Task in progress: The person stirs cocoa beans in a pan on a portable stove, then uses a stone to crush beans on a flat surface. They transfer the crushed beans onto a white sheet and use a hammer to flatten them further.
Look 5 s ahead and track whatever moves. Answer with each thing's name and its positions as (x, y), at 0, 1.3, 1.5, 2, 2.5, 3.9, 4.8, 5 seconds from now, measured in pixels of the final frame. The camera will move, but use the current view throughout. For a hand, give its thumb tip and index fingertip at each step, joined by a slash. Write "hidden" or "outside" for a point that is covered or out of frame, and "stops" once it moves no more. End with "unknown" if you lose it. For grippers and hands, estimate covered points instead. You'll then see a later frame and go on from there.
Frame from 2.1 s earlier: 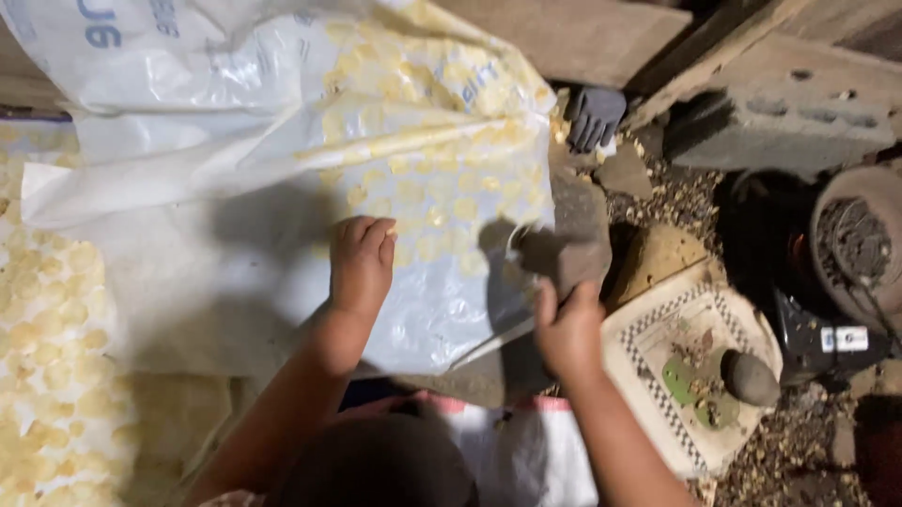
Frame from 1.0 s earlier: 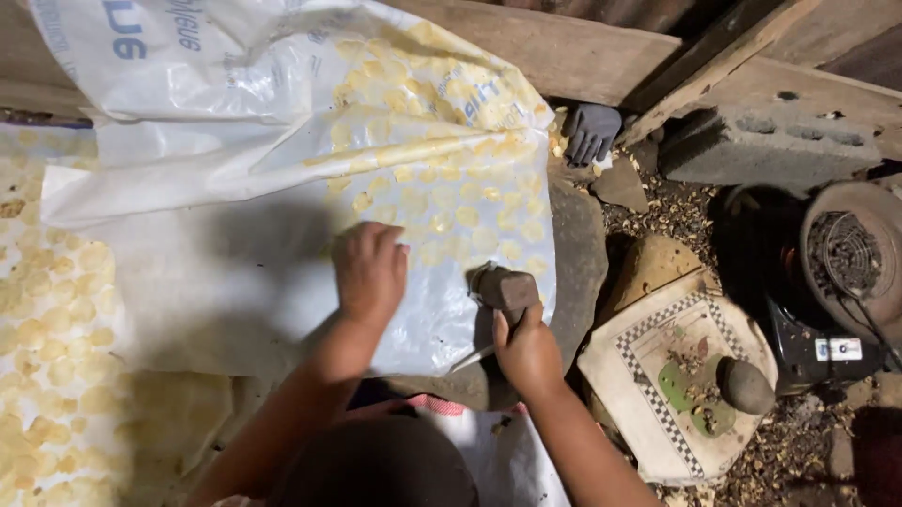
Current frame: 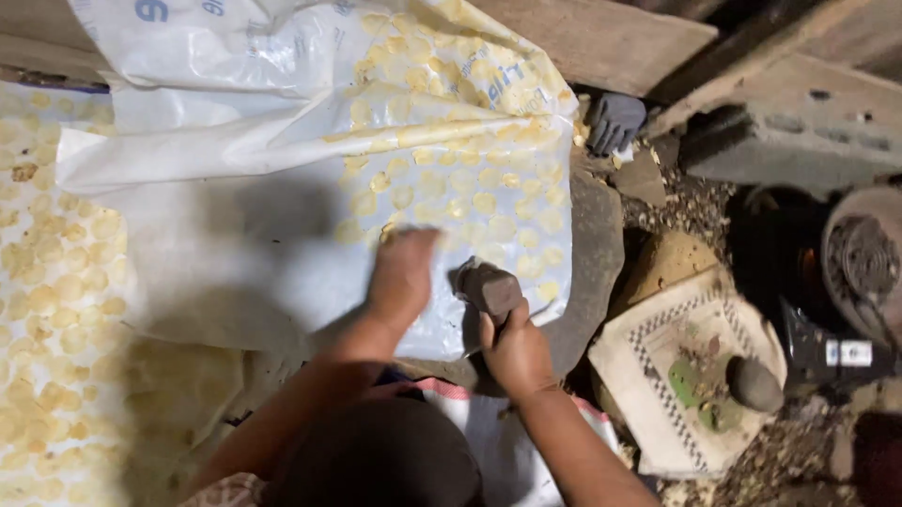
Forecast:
hammer with wooden handle: (492, 297) (597, 251) (485, 273) (474, 270) (517, 266) (694, 339) (562, 281) (572, 274)
left hand: (434, 247)/(441, 228) (462, 257)/(454, 252) (425, 252)/(431, 240) (393, 240)/(398, 230) (435, 266)/(429, 235) (522, 300)/(537, 278) (458, 252)/(457, 197) (492, 193)/(476, 146)
right hand: (485, 319)/(520, 307) (570, 295)/(583, 279) (476, 293)/(506, 290) (466, 292)/(496, 291) (488, 290)/(474, 259) (648, 355)/(646, 350) (547, 303)/(569, 313) (551, 296)/(569, 296)

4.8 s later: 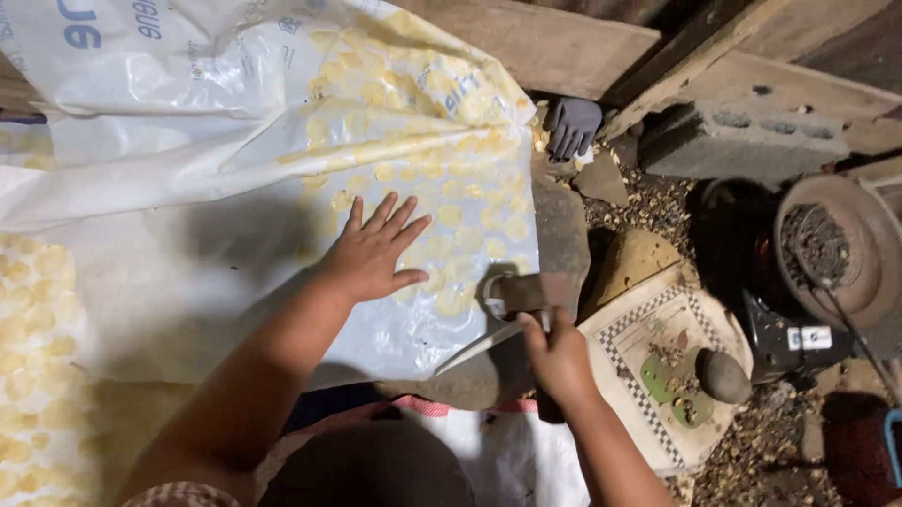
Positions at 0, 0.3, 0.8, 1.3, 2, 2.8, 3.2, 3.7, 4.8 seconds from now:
hammer with wooden handle: (533, 299) (542, 292) (442, 336) (445, 353) stops
round grey stone: (722, 376) (722, 376) (722, 376) (722, 376) (722, 376) (722, 376) (722, 376) (722, 376) (696, 424)
long-handled wire skimmer: (829, 293) (829, 293) (829, 293) (884, 376) (886, 378) (810, 340) stops
white plastic sheet with yellow discs: (289, 197) (289, 186) (358, 194) stops
left hand: (427, 273)/(424, 217) (460, 211)/(442, 163) (282, 452)/(395, 443) unknown
right hand: (519, 322)/(542, 330) (523, 314)/(540, 313) (463, 388)/(484, 363) outside outside (865, 354)/(860, 357) (806, 297)/(820, 295) (824, 325)/(826, 319) (702, 438)/(720, 414)

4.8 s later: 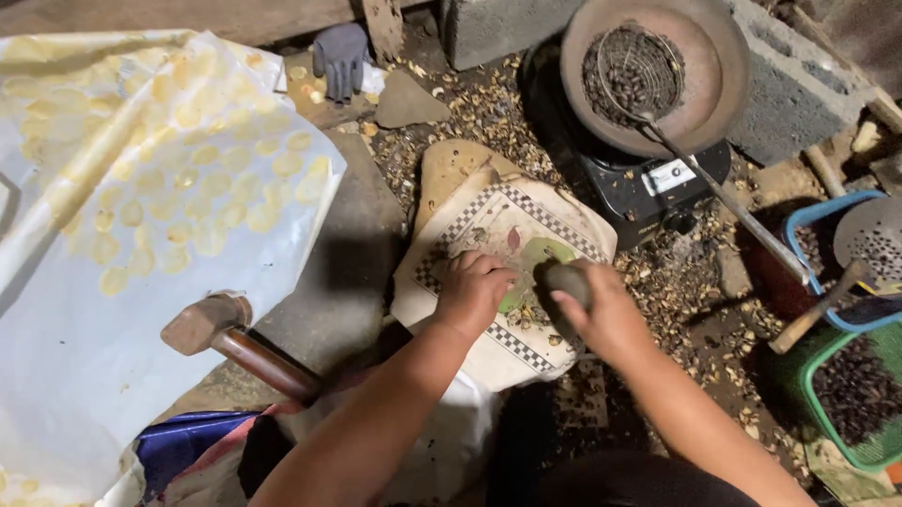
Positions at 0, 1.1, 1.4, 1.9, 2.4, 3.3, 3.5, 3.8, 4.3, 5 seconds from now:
round grey stone: (565, 286) (526, 291) (511, 283) (522, 283) (525, 270) (517, 266) (516, 261) (516, 276) (513, 265) (492, 272)
left hand: (511, 290)/(514, 277) (500, 288)/(497, 276) (483, 283)/(490, 269) (485, 282)/(488, 275) (479, 277)/(484, 263) (475, 277)/(481, 261) (477, 279)/(480, 265) (484, 281)/(482, 270) (468, 281)/(469, 265) (468, 284)/(466, 266)
right hand: (557, 299)/(573, 267) (524, 310)/(527, 274) (510, 297)/(510, 265) (521, 298)/(519, 269) (517, 289)/(522, 257) (512, 281)/(519, 248) (515, 275)/(520, 248) (513, 295)/(506, 270) (511, 278)/(517, 246) (493, 288)/(490, 254)

